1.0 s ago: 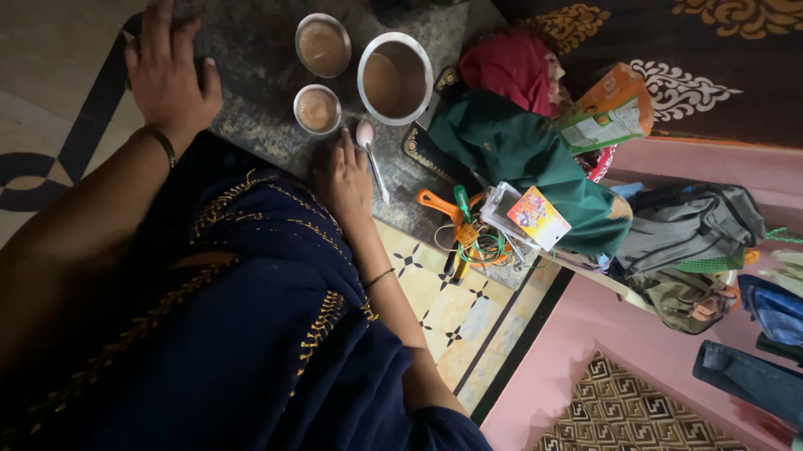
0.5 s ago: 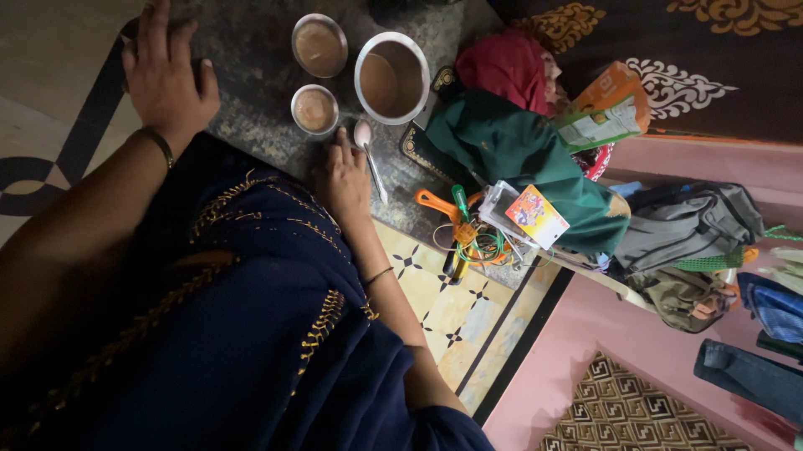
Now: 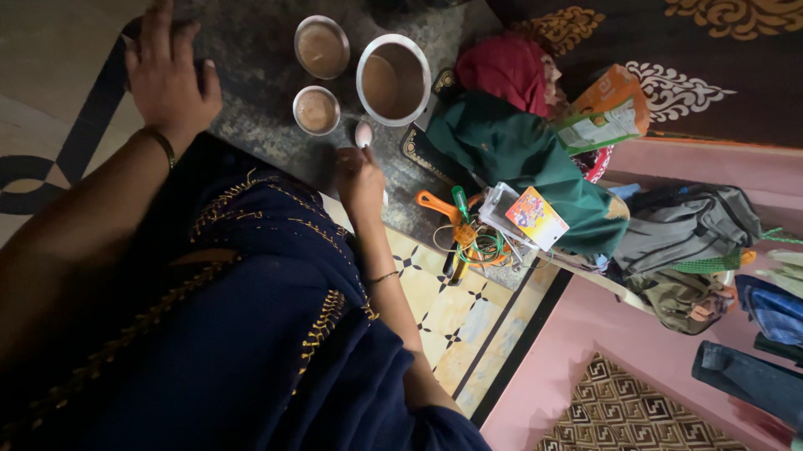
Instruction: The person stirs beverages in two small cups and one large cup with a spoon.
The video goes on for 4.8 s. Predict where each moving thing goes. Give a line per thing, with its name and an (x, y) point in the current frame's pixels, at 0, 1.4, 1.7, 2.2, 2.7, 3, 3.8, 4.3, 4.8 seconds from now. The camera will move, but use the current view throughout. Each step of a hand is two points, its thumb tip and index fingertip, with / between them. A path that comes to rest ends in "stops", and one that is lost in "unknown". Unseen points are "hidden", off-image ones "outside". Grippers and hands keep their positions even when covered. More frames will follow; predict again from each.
left hand: (198, 73)/(188, 39) (199, 73)/(188, 36) (199, 73)/(189, 36) (198, 73)/(189, 37) (195, 73)/(187, 38) (195, 69)/(186, 35) (193, 70)/(184, 35) (197, 69)/(183, 37) (178, 57)/(174, 61)
right hand: (344, 160)/(342, 154) (373, 149)/(386, 152) (392, 165)/(383, 154) (384, 158)/(382, 151) (386, 160)/(387, 151) (382, 156)/(382, 147) (387, 152)/(408, 139) (389, 149)/(408, 137) (407, 149)/(418, 145)

